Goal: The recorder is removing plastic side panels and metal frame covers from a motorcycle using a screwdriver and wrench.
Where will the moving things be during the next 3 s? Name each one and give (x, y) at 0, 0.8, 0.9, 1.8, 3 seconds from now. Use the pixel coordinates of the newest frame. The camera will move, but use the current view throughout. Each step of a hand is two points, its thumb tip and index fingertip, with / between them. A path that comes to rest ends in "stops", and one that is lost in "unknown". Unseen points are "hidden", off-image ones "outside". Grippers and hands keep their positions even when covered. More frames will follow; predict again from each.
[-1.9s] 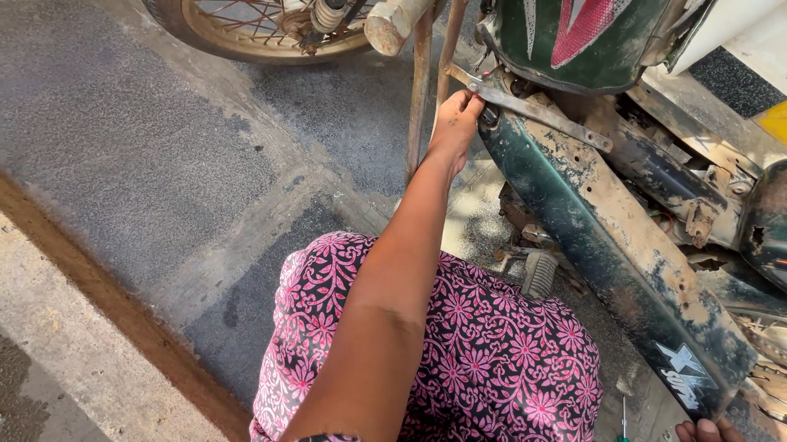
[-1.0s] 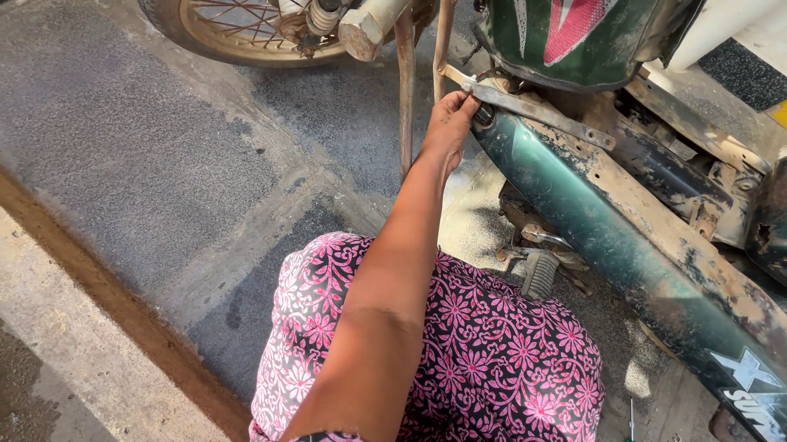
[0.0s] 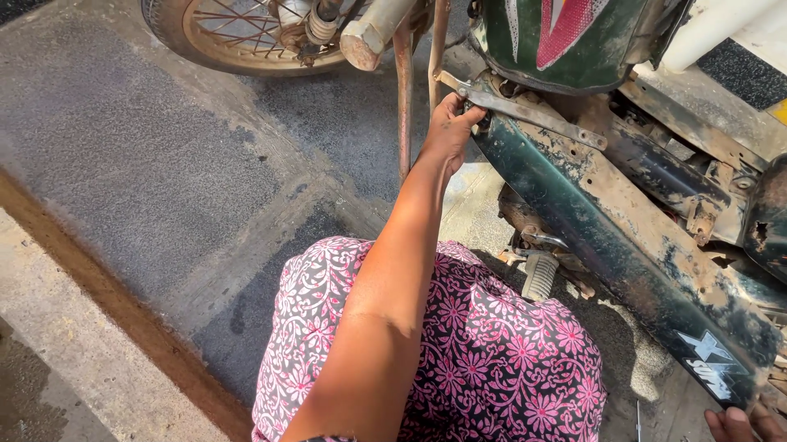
left hand: (484, 107)/(482, 94) (481, 111)/(478, 98) (482, 109)/(478, 98) (473, 111)/(476, 99) (463, 98)/(471, 100)
right hand: (761, 403)/(768, 401) (745, 380)/(747, 380) (744, 375)/(746, 377) (745, 374)/(749, 372) (737, 391)/(748, 389)

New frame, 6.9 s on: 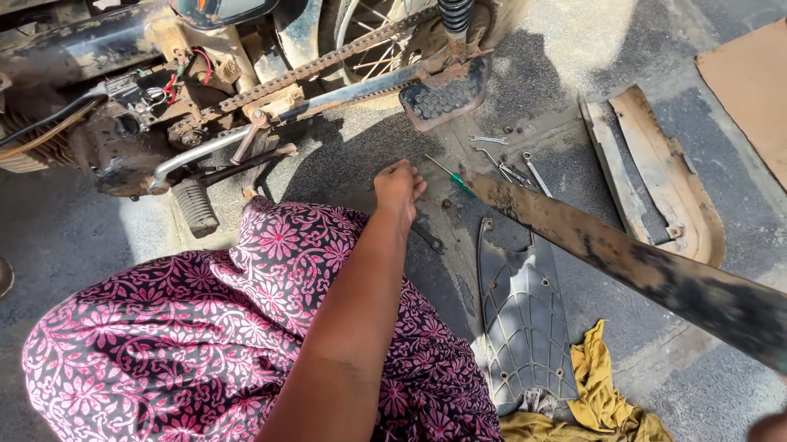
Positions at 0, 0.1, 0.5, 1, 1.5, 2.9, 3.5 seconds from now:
long dark green rusty metal frame cover: hidden (621, 262) (587, 295) (541, 282) (509, 273) (470, 309) (471, 302)
left hand: (409, 166)/(410, 161) (414, 163)/(418, 160) (418, 151)/(424, 149) (418, 155)/(424, 152) (418, 161)/(426, 161) (431, 189)/(451, 206) (443, 204)/(445, 209)

